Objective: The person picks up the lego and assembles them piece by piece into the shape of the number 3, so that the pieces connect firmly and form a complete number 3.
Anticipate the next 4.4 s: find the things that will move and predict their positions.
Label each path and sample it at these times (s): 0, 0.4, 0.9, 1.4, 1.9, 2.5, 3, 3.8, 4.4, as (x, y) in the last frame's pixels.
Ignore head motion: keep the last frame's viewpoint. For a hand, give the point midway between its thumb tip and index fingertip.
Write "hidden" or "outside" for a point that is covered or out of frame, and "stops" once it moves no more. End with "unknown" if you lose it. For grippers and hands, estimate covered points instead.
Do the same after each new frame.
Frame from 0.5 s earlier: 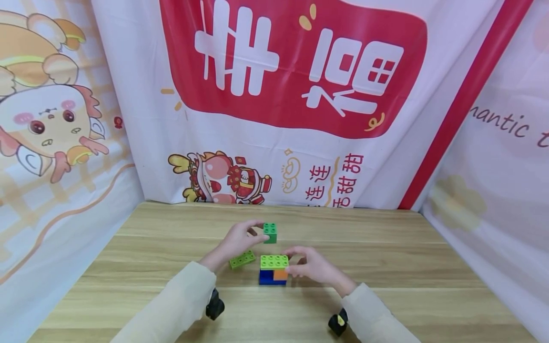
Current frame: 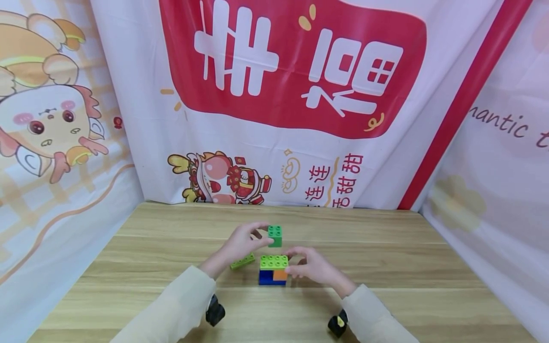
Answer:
green square lego brick: (274, 235) (279, 241) (280, 248) (281, 251) stops
left hand: (269, 231) (274, 236) (276, 243) (276, 247) (277, 248) (278, 250) (278, 251) stops

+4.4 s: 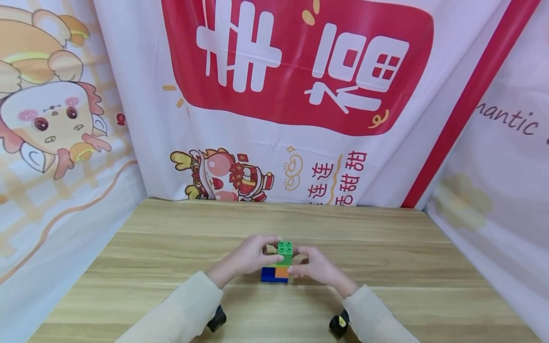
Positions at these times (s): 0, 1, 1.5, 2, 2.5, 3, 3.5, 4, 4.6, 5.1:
left hand: (283, 252) (281, 250) (281, 249) (275, 243) (269, 238) (263, 237) (256, 237) (249, 240) (244, 245) (243, 248)

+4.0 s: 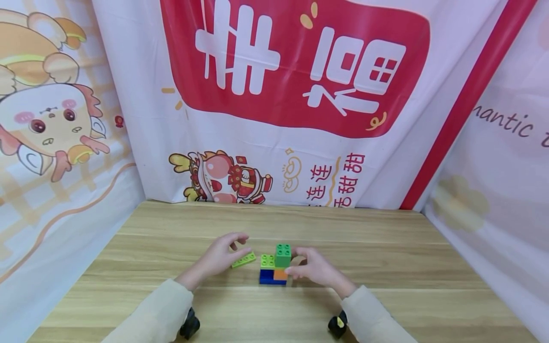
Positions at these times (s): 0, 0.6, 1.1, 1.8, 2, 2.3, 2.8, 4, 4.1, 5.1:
lime green flat lego plate: (244, 260) (244, 260) (244, 260) (244, 260) (242, 257) (243, 258) hidden (245, 252) (245, 251) (249, 243)
left hand: (248, 242) (243, 246) (241, 250) (240, 255) stops

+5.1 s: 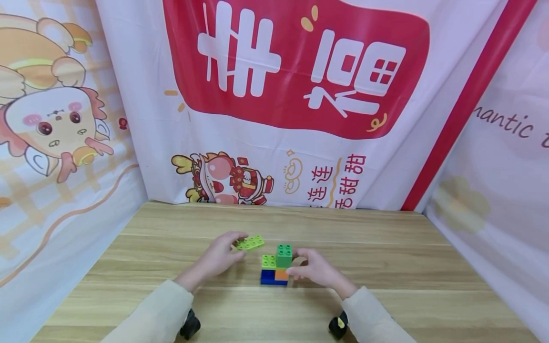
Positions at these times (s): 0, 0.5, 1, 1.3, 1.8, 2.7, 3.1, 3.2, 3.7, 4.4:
lime green flat lego plate: (250, 243) (254, 240) (259, 240) (262, 239) (266, 240) (271, 244) (274, 246) stops
left hand: (244, 243) (249, 240) (253, 240) (256, 240) (260, 240) (267, 243) (269, 246) (270, 246) (272, 250) (274, 250)

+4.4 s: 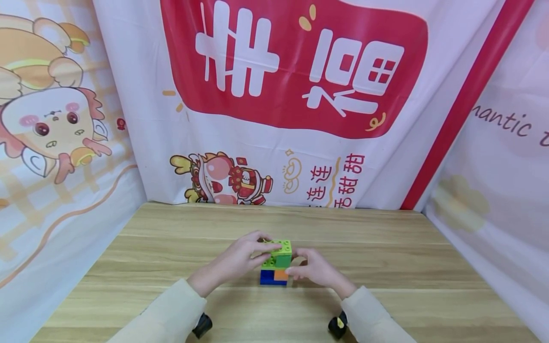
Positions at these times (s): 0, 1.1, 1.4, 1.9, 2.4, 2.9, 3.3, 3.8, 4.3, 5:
left hand: (273, 251) (273, 252) (274, 252) (274, 253) (273, 253) (269, 245) (261, 252) (261, 262) (261, 262) (261, 256)

